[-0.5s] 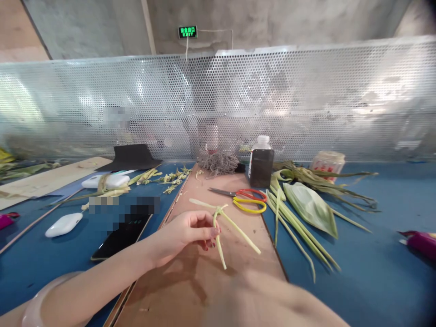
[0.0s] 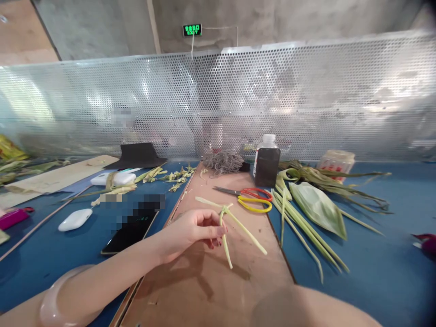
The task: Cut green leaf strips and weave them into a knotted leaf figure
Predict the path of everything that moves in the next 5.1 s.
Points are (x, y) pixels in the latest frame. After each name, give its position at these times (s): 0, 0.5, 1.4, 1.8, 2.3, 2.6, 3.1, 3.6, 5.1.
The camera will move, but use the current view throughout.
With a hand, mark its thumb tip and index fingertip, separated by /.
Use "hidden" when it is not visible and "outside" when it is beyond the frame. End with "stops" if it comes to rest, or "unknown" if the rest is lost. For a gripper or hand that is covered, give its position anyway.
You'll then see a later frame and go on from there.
knotted green leaf strip figure: (224, 210) (226, 213) (232, 220) (229, 221) (225, 221) (227, 219) (229, 216) (225, 218) (229, 225)
left hand: (227, 232)/(223, 233) (228, 237)/(224, 237) (229, 232)/(223, 229) (230, 232)/(224, 230) (231, 230)/(229, 223) (230, 226)/(226, 224) (228, 221)/(223, 222) (230, 225)/(226, 212) (229, 224)/(229, 232)

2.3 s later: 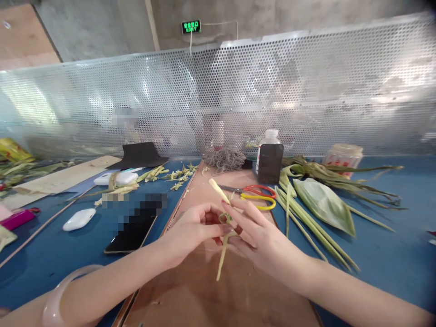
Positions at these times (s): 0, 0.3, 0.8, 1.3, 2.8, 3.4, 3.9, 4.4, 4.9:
knotted green leaf strip figure: (228, 219) (229, 217) (231, 214) (227, 216) (232, 223) (226, 241) (224, 248) (229, 249) (234, 245)
left hand: (233, 228)/(231, 222) (232, 225)/(229, 223) (230, 220)/(225, 220) (232, 223)/(228, 210) (232, 222)/(232, 230) (232, 222)/(236, 237) (235, 229)/(242, 242) (235, 231)/(237, 249) (225, 244)/(239, 239)
right hand: (235, 236)/(218, 205) (230, 233)/(221, 206) (237, 216)/(230, 206) (234, 219)/(225, 213) (232, 222)/(230, 204) (236, 236)/(222, 226) (242, 245)/(221, 233) (243, 245)/(231, 248) (242, 237)/(238, 243)

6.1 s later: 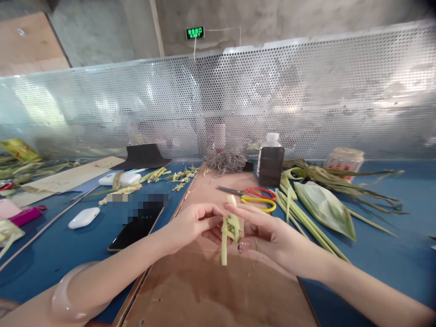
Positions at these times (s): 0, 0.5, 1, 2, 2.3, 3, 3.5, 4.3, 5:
knotted green leaf strip figure: (232, 228) (221, 221) (218, 215) (226, 218) (222, 216) (221, 221) (238, 218) (241, 215) (233, 228)
left hand: (226, 218)/(229, 225) (215, 199)/(214, 212) (208, 196)/(207, 203) (225, 204)/(226, 215) (215, 199)/(212, 212) (216, 199)/(212, 209) (229, 217)/(224, 226) (231, 232)/(231, 248) (228, 212)/(225, 229)
right hand: (242, 244)/(226, 205) (231, 247)/(219, 200) (234, 233)/(235, 189) (230, 248)/(224, 197) (230, 246)/(230, 193) (242, 244)/(228, 200) (233, 228)/(230, 212) (239, 222)/(237, 212) (230, 236)/(228, 228)

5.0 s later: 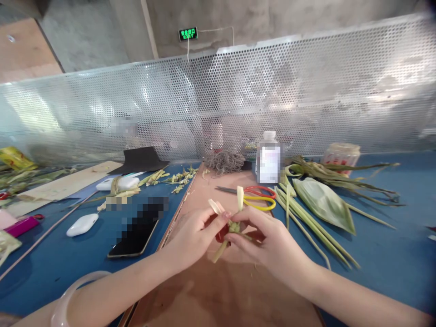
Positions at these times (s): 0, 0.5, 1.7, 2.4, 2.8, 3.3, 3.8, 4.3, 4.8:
knotted green leaf strip figure: (234, 228) (236, 229) (235, 232) (237, 239) (229, 225) (231, 226) (230, 226) (236, 227) (244, 230)
left hand: (228, 212)/(226, 229) (229, 214)/(222, 236) (237, 231)/(235, 228) (240, 242)/(239, 245) (232, 221)/(233, 231) (240, 228)/(239, 231) (238, 229)/(236, 236) (232, 225)/(238, 215) (232, 233)/(219, 191)
right hand: (231, 237)/(229, 228) (235, 235)/(234, 238) (248, 229)/(235, 225) (252, 233)/(244, 238) (240, 230)/(242, 226) (237, 237)/(234, 243) (242, 237)/(243, 253) (236, 240)/(229, 213) (235, 230)/(235, 237)

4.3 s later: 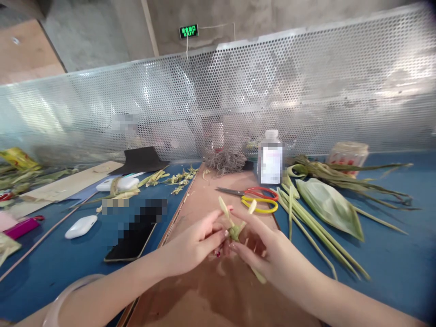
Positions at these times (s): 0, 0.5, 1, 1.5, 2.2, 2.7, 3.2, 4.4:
knotted green leaf strip figure: (234, 233) (243, 237) (244, 236) (235, 246) (235, 241) (232, 240) (233, 240) (250, 240)
left hand: (230, 231)/(237, 220) (231, 239)/(218, 194) (230, 243)/(238, 214) (230, 228)/(238, 230) (223, 218)/(224, 245) (231, 228)/(233, 220) (225, 223)/(233, 221) (229, 248)/(248, 234)
right hand: (235, 247)/(228, 217) (233, 237)/(234, 243) (236, 236)/(232, 237) (229, 247)/(230, 256) (228, 248)/(224, 242) (229, 250)/(219, 221) (232, 254)/(217, 228) (263, 255)/(244, 251)

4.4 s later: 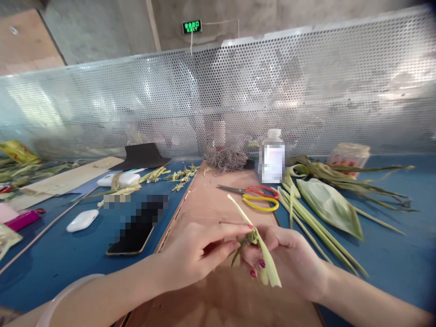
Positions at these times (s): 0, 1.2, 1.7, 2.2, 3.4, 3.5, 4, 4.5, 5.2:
knotted green leaf strip figure: (253, 236) (259, 221) (257, 223) (258, 220) (240, 219) (241, 220) (240, 238) (240, 235) (240, 247)
left hand: (232, 244)/(251, 231) outside unknown
right hand: (266, 251)/(248, 246) (246, 225)/(237, 209) (247, 227)/(236, 211) (248, 223)/(240, 208) (253, 222)/(244, 224) (255, 223)/(245, 228) (261, 251)/(244, 244) (259, 247)/(239, 234) (240, 258)/(233, 235)

